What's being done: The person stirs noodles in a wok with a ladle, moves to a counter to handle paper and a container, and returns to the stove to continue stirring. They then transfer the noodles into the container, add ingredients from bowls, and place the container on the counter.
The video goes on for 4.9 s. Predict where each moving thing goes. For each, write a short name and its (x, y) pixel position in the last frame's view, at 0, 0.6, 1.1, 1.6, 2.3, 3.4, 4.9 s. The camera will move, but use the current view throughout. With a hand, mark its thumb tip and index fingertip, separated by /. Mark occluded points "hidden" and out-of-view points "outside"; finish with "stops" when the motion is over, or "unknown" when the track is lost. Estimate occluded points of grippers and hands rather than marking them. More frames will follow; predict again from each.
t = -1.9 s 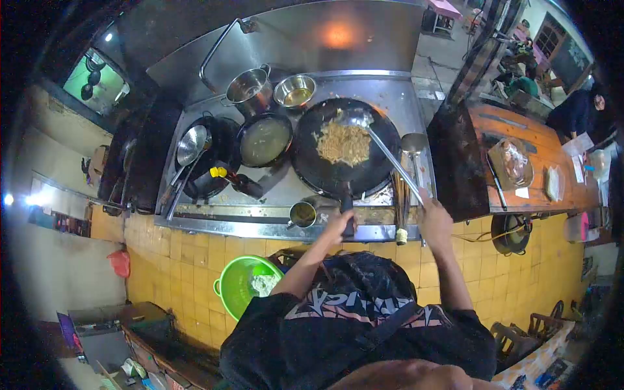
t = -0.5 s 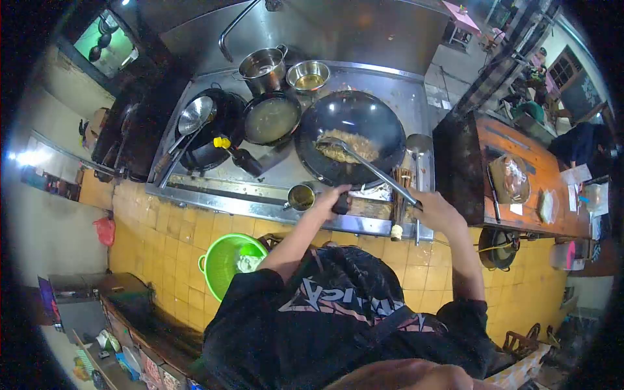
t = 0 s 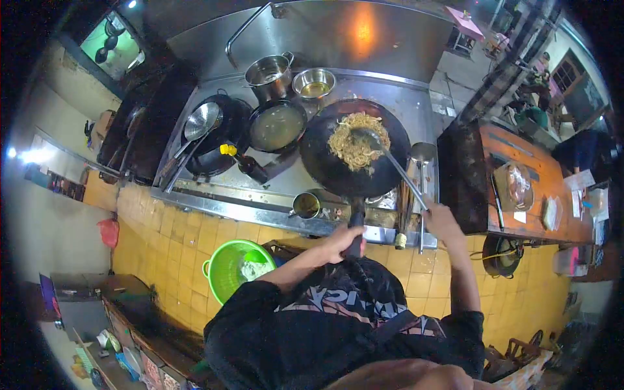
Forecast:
black wok: (355, 148) (352, 134) (355, 147) (357, 145) (354, 133) (352, 151) (495, 211)
long metal ladle: (394, 164) (369, 153) (378, 178) (397, 160) (371, 161) (370, 187) (511, 243)
fried noodles: (358, 140) (355, 130) (357, 146) (359, 135) (350, 135) (350, 144) (493, 208)
left hand: (363, 218)/(363, 224) (360, 193)/(359, 195) (371, 217)/(370, 225) (362, 217)/(360, 223) (357, 192)/(356, 196) (356, 205)/(352, 213) (441, 293)/(439, 289)
right hand: (426, 211)/(424, 193) (392, 183)/(395, 177) (424, 219)/(413, 199) (428, 214)/(428, 190) (388, 201)/(390, 186) (401, 228)/(399, 211) (486, 306)/(499, 296)

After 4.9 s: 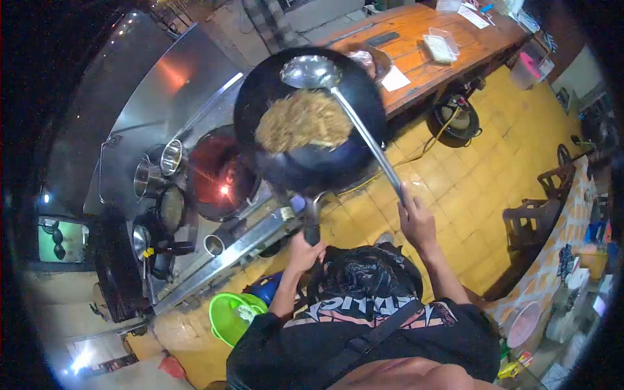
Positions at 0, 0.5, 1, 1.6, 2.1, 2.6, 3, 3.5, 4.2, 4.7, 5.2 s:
black wok: (310, 121) (487, 122) (506, 109) (438, 27) (391, 16) (405, 6) (433, 6) (435, 1) stops
long metal ladle: (359, 127) (510, 174) (485, 171) (488, 53) (443, 59) (445, 60) (429, 41) (437, 35) (458, 55) (453, 51) (450, 53)
fried noodles: (303, 122) (466, 129) (483, 130) (416, 45) (362, 42) (374, 32) (401, 34) (407, 30) (424, 35) (437, 44) (437, 44)
left hand: (326, 239)/(320, 237) (432, 188)/(429, 181) (452, 164)/(448, 160) (424, 107)/(418, 105) (390, 112)/(383, 110) (411, 93)/(405, 92) (447, 88)/(441, 85) (443, 80)/(438, 79) (445, 70)/(439, 66) stops
right hand: (402, 210)/(404, 187) (489, 222)/(502, 210) (487, 201)/(483, 194) (502, 81)/(497, 76) (436, 89)/(441, 79) (463, 109)/(465, 94) (465, 74)/(460, 60) (471, 69)/(466, 55) (490, 83)/(485, 69) (486, 82)/(482, 69) (485, 82)/(479, 69)

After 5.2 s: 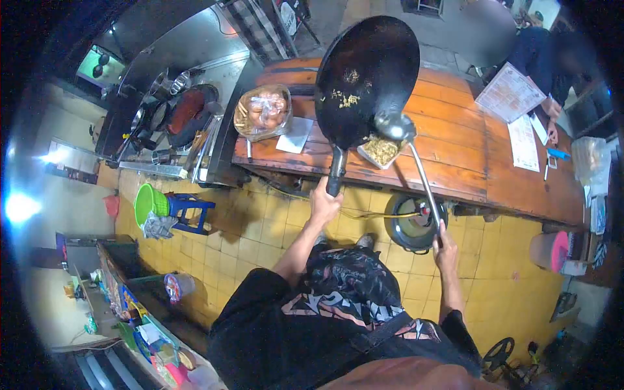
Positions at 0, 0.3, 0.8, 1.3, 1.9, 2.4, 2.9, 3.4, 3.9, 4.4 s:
black wok: (367, 81) (374, 82) (375, 84) (368, 79) (263, 86) (175, 144) (168, 140) (182, 130) (195, 125) (195, 125)
long metal ladle: (419, 171) (400, 155) (407, 154) (416, 180) (405, 201) (237, 113) (185, 139) (171, 153) (148, 159) hidden
left hand: (341, 190)/(335, 182) (344, 192)/(338, 185) (343, 195)/(336, 187) (331, 189)/(324, 181) (230, 201)/(226, 195) (173, 218)/(173, 216) (160, 181)/(160, 183) (169, 168)/(170, 171) (180, 222)/(181, 225) (222, 307)/(220, 303)
right hand: (435, 236)/(440, 216) (419, 217)/(423, 198) (426, 222)/(429, 202) (436, 246)/(439, 229) (357, 253)/(363, 243) (213, 183)/(218, 168) (177, 163)/(179, 150) (163, 171)/(169, 164) (163, 170)/(164, 174) outside

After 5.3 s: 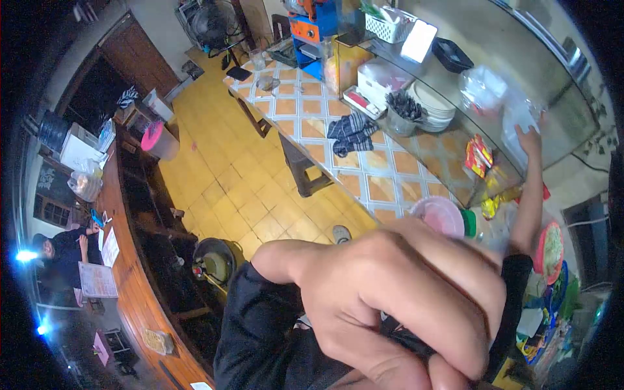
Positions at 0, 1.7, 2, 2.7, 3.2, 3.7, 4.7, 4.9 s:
clear plastic lid: hidden hidden (213, 247) (139, 334) (138, 339) (144, 340) (150, 342) (149, 344)
left hand: outside/(485, 353) (299, 150)/(294, 140) (199, 259)/(186, 255) (212, 389)/outside outside outside outside outside
right hand: (516, 124)/(530, 123) (417, 112)/(411, 96) (225, 266)/(203, 258) (144, 347)/(133, 335) (145, 351)/(135, 340) (149, 353)/(138, 342) (157, 356)/(143, 343) (148, 356)/(135, 343)

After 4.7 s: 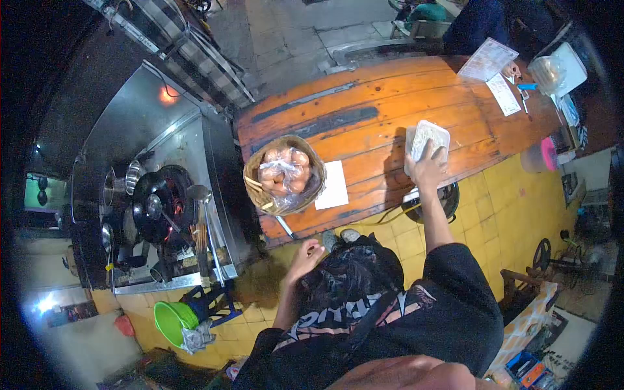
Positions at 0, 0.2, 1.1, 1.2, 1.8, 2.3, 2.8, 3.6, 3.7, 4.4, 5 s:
long metal ladle: (171, 224) (171, 224) (171, 224) (171, 224) (134, 201) (129, 200) (124, 228) (138, 235) (143, 239) (148, 258) (148, 258)
left hand: (322, 246)/(317, 240) (323, 247)/(318, 240) outside/(151, 370) outside (101, 388)/(93, 382) (96, 335)/(90, 322) (137, 309)/(137, 309) (148, 322)/(149, 324) (154, 325)/(155, 326) (186, 353)/(189, 353) outside
right hand: (409, 153)/(434, 138) (414, 135)/(438, 122) (210, 233)/(203, 217) (180, 256)/(173, 243) (140, 227)/(140, 225) (126, 213)/(128, 212) (130, 249)/(131, 246) (153, 255)/(153, 255) (159, 259)/(161, 260) (219, 292)/(223, 290) (248, 385)/(247, 382)

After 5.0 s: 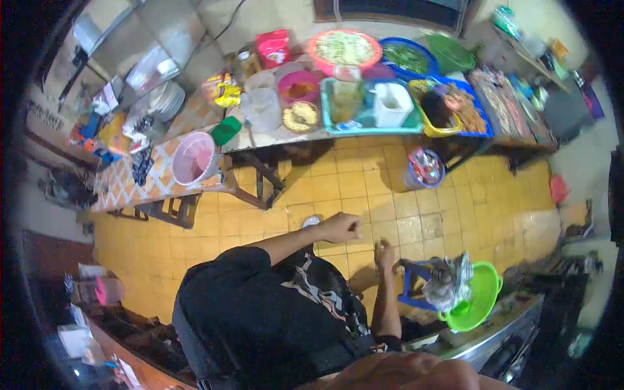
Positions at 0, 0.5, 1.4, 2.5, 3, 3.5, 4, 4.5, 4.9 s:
metal spoon: hidden (303, 113) (396, 166) hidden (437, 205) (389, 151) hidden hidden hidden
left hand: (359, 234)/(354, 228) (287, 141)/(288, 141) (336, 187)/(337, 187) (404, 241)/(401, 241) (430, 213)/(428, 221) (391, 166)/(394, 170) (244, 237)/(247, 234) (252, 343)/(253, 338) (172, 338)/(175, 333)
right hand: (375, 239)/(379, 237) (306, 119)/(308, 118) (410, 188)/(404, 188) (466, 364)/(461, 363) (427, 225)/(427, 220) (390, 180)/(386, 181) (307, 123)/(305, 118) (219, 164)/(216, 150) (174, 258)/(168, 252)

